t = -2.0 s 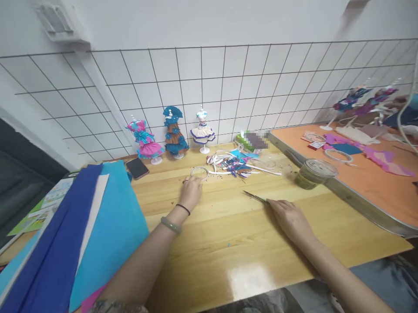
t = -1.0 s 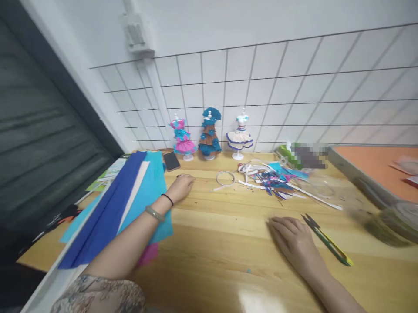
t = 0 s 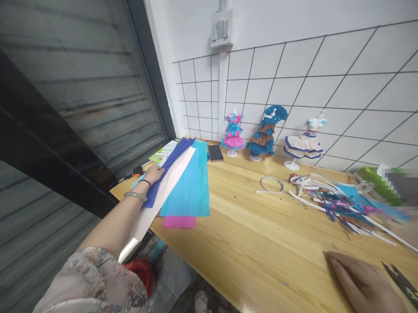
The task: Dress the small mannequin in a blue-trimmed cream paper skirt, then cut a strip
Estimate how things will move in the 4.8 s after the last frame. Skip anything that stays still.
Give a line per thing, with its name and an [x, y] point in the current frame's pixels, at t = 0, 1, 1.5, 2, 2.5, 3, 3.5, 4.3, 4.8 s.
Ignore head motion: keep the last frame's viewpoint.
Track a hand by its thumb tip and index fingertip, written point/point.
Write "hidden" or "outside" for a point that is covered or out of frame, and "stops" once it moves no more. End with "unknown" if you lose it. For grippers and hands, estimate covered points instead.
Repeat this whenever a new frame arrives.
cream crepe paper sheet: [165, 189] [158, 171] [196, 202] [238, 251] [255, 252] [274, 247] [261, 237] [252, 234] [253, 239]
dark blue crepe paper sheet: [165, 170] [154, 181] stops
left hand: [165, 172]/[162, 169] [164, 162]/[162, 161] [192, 183]/[192, 182] [246, 288]/[256, 282] [240, 265]/[245, 264] [202, 202]/[218, 201] [187, 212]/[208, 209] [249, 233]/[251, 215] [245, 239]/[250, 217]
right hand: [332, 267]/[326, 261] [330, 268]/[325, 259] [317, 262]/[310, 255] [372, 273]/[359, 256] [373, 307]/[369, 280] [404, 308]/[389, 287] [362, 289]/[354, 271] [294, 256]/[292, 235] [308, 245]/[301, 229]

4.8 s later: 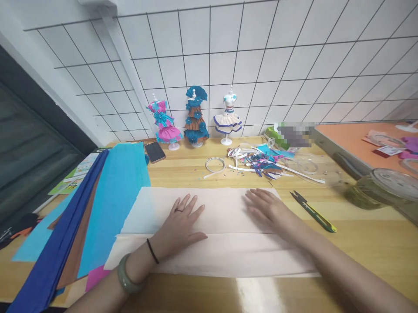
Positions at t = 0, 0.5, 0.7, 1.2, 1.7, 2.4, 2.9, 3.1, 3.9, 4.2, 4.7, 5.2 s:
left hand: [204, 235]/[204, 208] [189, 191]/[189, 185] [188, 191]/[185, 194] [184, 189]/[186, 190] [184, 199]/[181, 194] [179, 197]/[179, 198] [172, 201]/[176, 207] [168, 203]/[171, 210] [146, 210]/[151, 211] [142, 210]/[150, 209] stops
right hand: [252, 209]/[245, 197] [255, 194]/[253, 195] [256, 193]/[255, 195] [257, 193]/[253, 191] [257, 193]/[257, 191] [265, 199]/[261, 200] [266, 200]/[255, 200] [268, 203]/[257, 203] [271, 211]/[259, 206] [272, 211]/[259, 206] [272, 209]/[263, 201] [274, 207]/[264, 199]

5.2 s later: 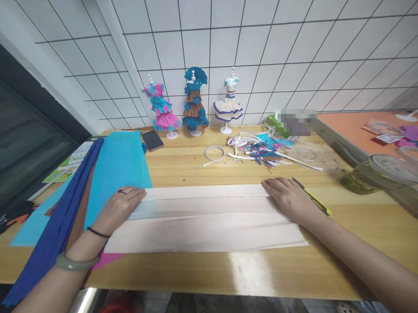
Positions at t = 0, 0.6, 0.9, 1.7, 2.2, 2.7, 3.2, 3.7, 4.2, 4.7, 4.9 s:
left hand: [138, 199]/[147, 194] [137, 198]/[147, 194] [137, 198]/[147, 195] [134, 198]/[144, 195] [125, 200]/[141, 197] [192, 205]/[197, 190] [193, 198]/[196, 200] [190, 191]/[198, 186] [194, 190]/[198, 189] [180, 196]/[186, 193] [171, 198]/[180, 193]
right hand: [272, 193]/[262, 186] [272, 192]/[262, 186] [273, 192]/[263, 187] [274, 192]/[264, 186] [279, 191]/[265, 183] [269, 196]/[258, 190] [269, 199]/[264, 197] [272, 192]/[261, 185] [270, 192]/[261, 189] stops

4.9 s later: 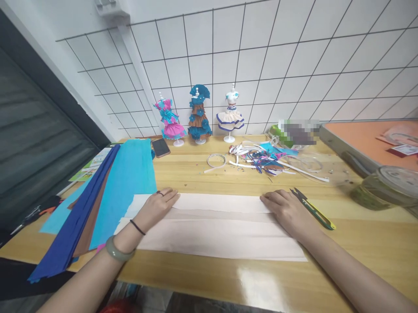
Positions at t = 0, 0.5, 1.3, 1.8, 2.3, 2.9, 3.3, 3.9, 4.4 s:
left hand: [172, 201]/[181, 196] [144, 199]/[156, 194] [126, 196]/[139, 189] [209, 221]/[210, 208] [204, 217]/[204, 203] [203, 216]/[207, 204] stops
right hand: [269, 206]/[260, 201] [272, 207]/[261, 201] [271, 209]/[261, 205] [271, 208]/[261, 204] [271, 208]/[262, 202] [287, 204]/[272, 193] [277, 204]/[268, 198] [256, 207]/[248, 195] [226, 218]/[222, 200]

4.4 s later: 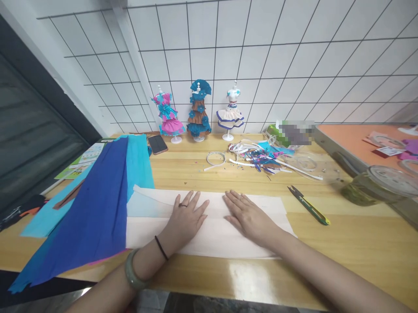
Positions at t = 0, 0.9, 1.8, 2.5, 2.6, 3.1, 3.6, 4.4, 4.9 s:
left hand: [204, 215]/[208, 203] [203, 215]/[201, 198] [161, 199]/[145, 189] [216, 215]/[215, 196] [213, 215]/[211, 195] [178, 208]/[173, 190] [169, 204]/[162, 188] [195, 210]/[190, 192] [171, 204]/[160, 188]
right hand: [228, 216]/[223, 199] [264, 221]/[262, 202] [264, 223]/[263, 204] [212, 219]/[212, 197] [221, 222]/[220, 199] [252, 222]/[249, 197] [253, 221]/[250, 198] [234, 221]/[234, 197] [255, 218]/[255, 198]

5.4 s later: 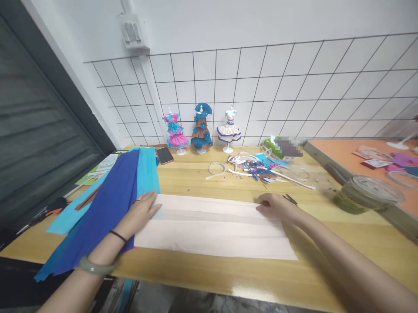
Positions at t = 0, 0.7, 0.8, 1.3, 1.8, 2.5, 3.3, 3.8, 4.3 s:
cream crepe paper sheet: [212, 226] [213, 227] [213, 227] [216, 229] [217, 216] [218, 214] [226, 188] [213, 184] [207, 197]
left hand: [162, 206]/[159, 194] [156, 197]/[155, 195] [156, 198]/[156, 193] [165, 194]/[167, 193] [167, 188]/[168, 185] [158, 190]/[158, 187] [165, 156]/[163, 157] [150, 163]/[148, 162] [146, 185]/[145, 179]
right hand: [260, 207]/[259, 211] [267, 211]/[271, 216] [268, 212]/[272, 217] [269, 205]/[269, 213] [277, 197]/[276, 204] [279, 197]/[279, 203] [289, 179]/[300, 190] [276, 200]/[279, 211] [263, 228]/[261, 218]

